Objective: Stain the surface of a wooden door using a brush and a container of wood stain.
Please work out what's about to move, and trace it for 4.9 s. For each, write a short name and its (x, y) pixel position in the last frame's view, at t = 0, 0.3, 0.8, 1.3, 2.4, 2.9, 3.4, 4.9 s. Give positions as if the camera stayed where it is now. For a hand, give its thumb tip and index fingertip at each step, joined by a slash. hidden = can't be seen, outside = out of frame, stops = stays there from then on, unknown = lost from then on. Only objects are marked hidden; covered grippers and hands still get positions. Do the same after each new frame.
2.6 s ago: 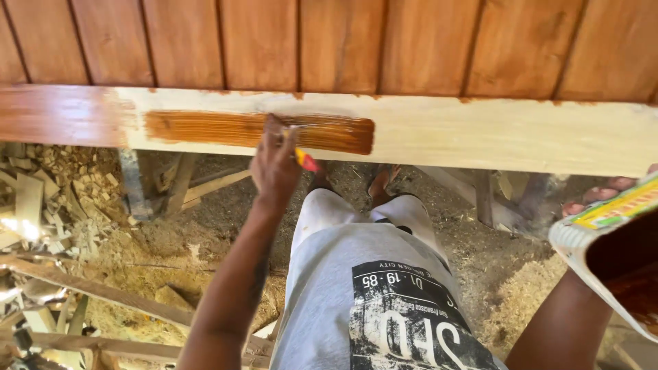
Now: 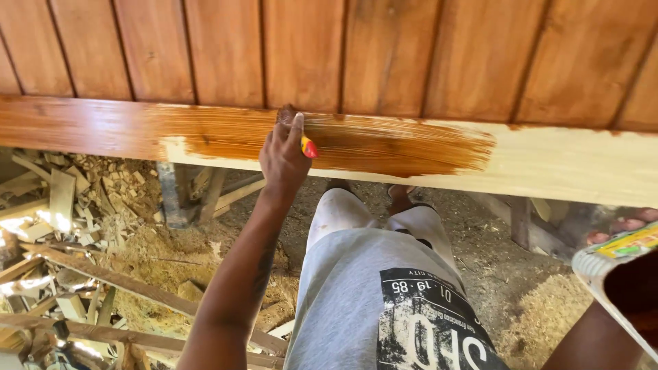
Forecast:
paintbrush with red and yellow handle: (301, 135) (401, 147) (497, 150) (255, 130) (203, 163) (376, 188) (469, 196) (192, 161)
white plastic container of wood stain: hidden outside outside (605, 264) (574, 255) (628, 317) outside (477, 273)
left hand: (299, 144)/(299, 115) (395, 147)/(403, 124) (499, 159)/(501, 136) (265, 128)/(260, 112) (210, 161)/(197, 147) (378, 188)/(377, 165) (468, 205)/(472, 181) (195, 163)/(179, 141)

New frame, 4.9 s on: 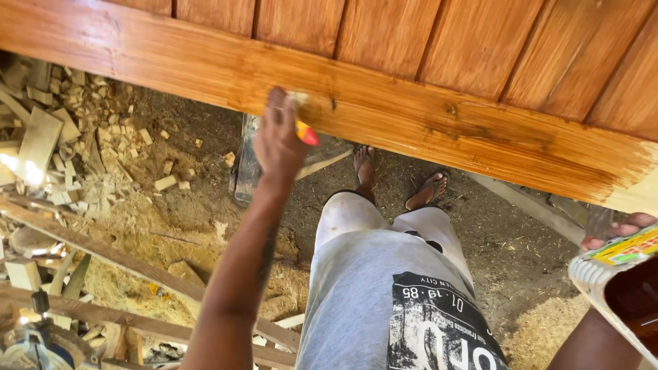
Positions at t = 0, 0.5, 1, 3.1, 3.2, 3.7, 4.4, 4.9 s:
paintbrush with red and yellow handle: (295, 122) (371, 133) (213, 95) (385, 158) (370, 156) (200, 113) (407, 131) (584, 176)
white plastic container of wood stain: (623, 288) (611, 296) (608, 290) outside outside outside outside outside
left hand: (293, 126)/(290, 97) (377, 138)/(376, 118) (213, 91)/(210, 77) (392, 158)/(386, 143) (378, 154)/(372, 140) (205, 113)/(194, 95) (417, 131)/(411, 124) (591, 183)/(598, 157)
right hand: outside/(648, 242) (648, 277)/(629, 257) (651, 263)/(637, 245) outside outside unknown

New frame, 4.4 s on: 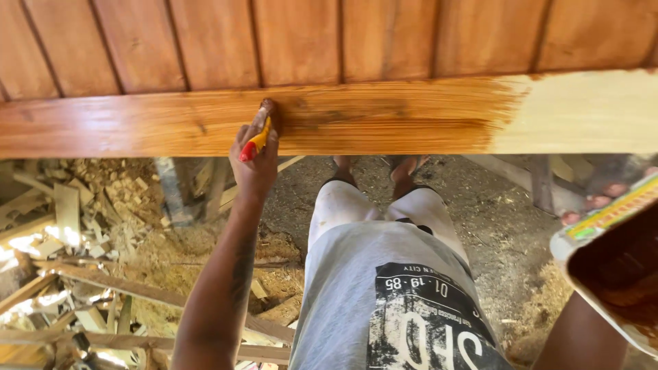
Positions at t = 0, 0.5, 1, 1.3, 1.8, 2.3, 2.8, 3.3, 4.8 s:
paintbrush with red and yellow handle: (263, 135) (443, 128) (497, 108) (421, 107) (262, 115) (135, 127) (166, 131) (370, 143) (346, 169)
white plastic container of wood stain: (615, 259) outside outside outside (622, 243) (551, 219) (591, 230) outside outside
left hand: (271, 132)/(267, 126) (454, 133)/(449, 105) (510, 109)/(507, 101) (429, 105)/(422, 84) (269, 111)/(260, 96) (139, 122)/(131, 112) (173, 132)/(155, 111) (371, 145)/(368, 110) (353, 167)/(346, 152)
right hand: (639, 237)/(626, 207) outside outside outside outside/(635, 172) (589, 174)/(578, 154) (618, 191)/(600, 176) outside outside

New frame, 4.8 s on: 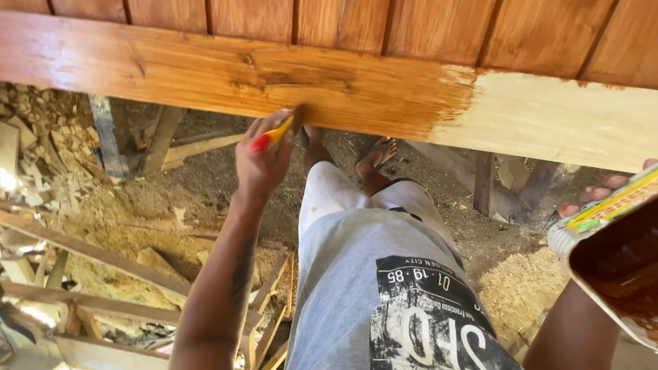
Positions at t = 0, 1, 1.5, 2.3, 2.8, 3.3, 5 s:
paintbrush with red and yellow handle: (281, 131) (273, 123) (353, 132) (54, 95) (15, 36) (137, 43) (181, 88)
white plastic container of wood stain: (614, 254) (613, 255) (590, 265) hidden hidden (518, 244) (570, 246)
left hand: (287, 130)/(283, 113) (275, 124)/(269, 108) (359, 134)/(357, 116) (55, 94)/(48, 80) (17, 35)/(3, 22) (149, 43)/(140, 27) (183, 84)/(178, 71)
right hand: (653, 222)/(643, 193) (654, 222)/(642, 195) (631, 227)/(612, 207) unknown

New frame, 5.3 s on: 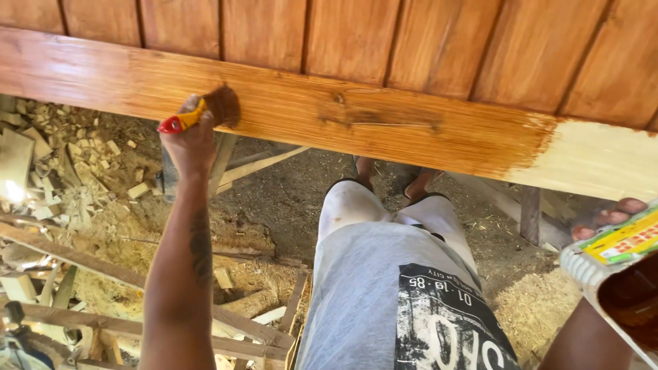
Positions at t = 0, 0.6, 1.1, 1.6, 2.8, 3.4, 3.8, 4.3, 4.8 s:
paintbrush with red and yellow handle: (197, 113) (166, 108) (378, 141) (545, 180) outside outside outside outside outside
white plastic container of wood stain: (621, 283) (651, 287) outside outside (541, 348) outside outside outside outside
left hand: (199, 111)/(192, 98) (167, 106)/(164, 99) (386, 145)/(382, 124) (552, 188)/(551, 165) outside outside outside outside outside

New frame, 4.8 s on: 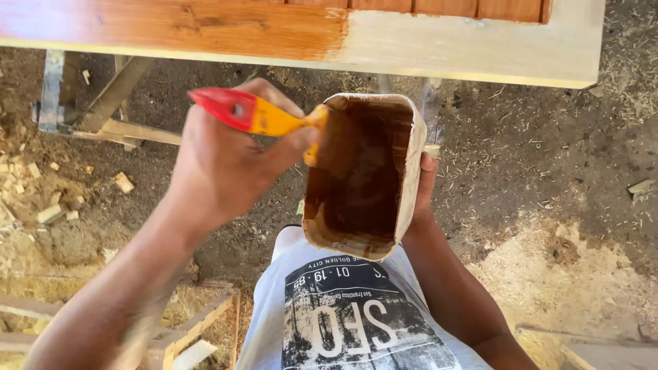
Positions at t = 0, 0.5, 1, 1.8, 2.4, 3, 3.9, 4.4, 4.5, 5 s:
paintbrush with red and yellow handle: (293, 125) (293, 99) (436, 42) outside outside outside (469, 18) (476, 51) (465, 55) (312, 44)
white plastic container of wood stain: (363, 176) (391, 173) (493, 138) (605, 125) (629, 116) (629, 102) (648, 119) outside outside outside
left hand: (316, 140)/(297, 127) (299, 95)/(293, 92) (431, 28)/(431, 19) outside outside outside (461, 5)/(474, 6) (485, 49)/(482, 45) (471, 54)/(467, 49) (317, 44)/(315, 39)
right hand: (426, 152)/(383, 130) (462, 155)/(415, 129) (572, 123)/(515, 97) outside/(626, 82) outside/(656, 73) outside/(652, 59) outside/(647, 99) outside outside outside

